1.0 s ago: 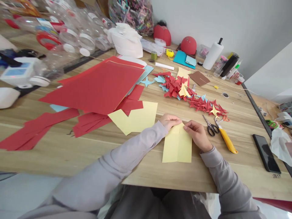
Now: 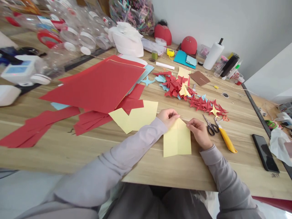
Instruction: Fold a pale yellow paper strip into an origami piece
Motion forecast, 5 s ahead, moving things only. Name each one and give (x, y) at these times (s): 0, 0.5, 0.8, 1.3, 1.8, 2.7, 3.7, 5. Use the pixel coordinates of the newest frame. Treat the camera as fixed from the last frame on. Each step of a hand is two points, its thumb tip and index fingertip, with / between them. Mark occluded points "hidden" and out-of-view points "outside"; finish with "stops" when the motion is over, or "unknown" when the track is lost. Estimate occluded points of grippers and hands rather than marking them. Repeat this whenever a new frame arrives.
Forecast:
pale yellow creased paper sheet: (177, 139) (180, 140) (185, 143) (188, 140) (184, 148) (185, 143) (181, 131) (183, 139)
left hand: (180, 116)/(177, 118) (182, 116)/(178, 119) (179, 123)/(178, 125) (179, 117)/(175, 119) (184, 125)/(182, 130) (182, 127)/(182, 131) (185, 121)/(180, 119) (180, 124)/(181, 125)
right hand: (186, 125)/(188, 128) (185, 125)/(186, 128) (185, 126)/(187, 130) (189, 125)/(191, 129) (186, 126)/(187, 129) (191, 120)/(193, 125) (188, 122)/(190, 126) (189, 125)/(190, 130)

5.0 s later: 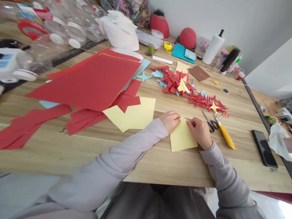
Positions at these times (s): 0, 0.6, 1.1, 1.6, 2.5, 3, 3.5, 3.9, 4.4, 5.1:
left hand: (179, 121)/(179, 122) (179, 122)/(180, 120) (178, 120)/(182, 117) (178, 122)/(182, 117) (177, 121)/(182, 118) (177, 122)/(182, 118) (177, 120)/(181, 116) stops
right hand: (188, 122)/(189, 126) (181, 130)/(180, 121) (181, 134)/(179, 121) (180, 139)/(181, 122) unknown

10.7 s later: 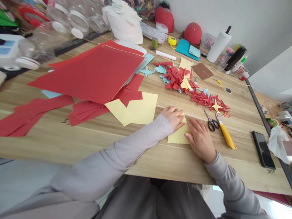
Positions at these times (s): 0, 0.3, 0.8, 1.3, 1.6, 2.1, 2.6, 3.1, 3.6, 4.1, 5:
left hand: (185, 124)/(183, 118) (185, 122)/(181, 121) (184, 121)/(181, 121) (184, 121)/(180, 121) (185, 121)/(180, 121) (185, 122)/(181, 121) (184, 122)/(185, 115) (183, 122)/(185, 114) (183, 123)/(185, 114) (180, 115)/(178, 108) (177, 114)/(177, 117)
right hand: (185, 134)/(186, 123) (182, 130)/(184, 121) (181, 121)/(182, 114) (182, 117)/(181, 111) (183, 120)/(182, 114) (184, 120)/(182, 116) (182, 122)/(182, 118) (185, 131)/(185, 128) (193, 140)/(191, 143) (184, 119)/(181, 116) (182, 121)/(180, 119)

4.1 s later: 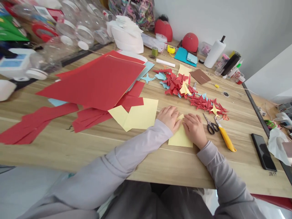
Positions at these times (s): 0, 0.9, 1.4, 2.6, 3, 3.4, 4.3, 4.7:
left hand: (180, 119)/(178, 112) (177, 118)/(177, 121) (174, 120)/(174, 122) (182, 127)/(182, 124) stops
right hand: (184, 122)/(181, 120) (181, 125)/(179, 123) (180, 125)/(179, 121) (184, 123)/(182, 113) (184, 123)/(181, 115) (184, 123)/(181, 114) stops

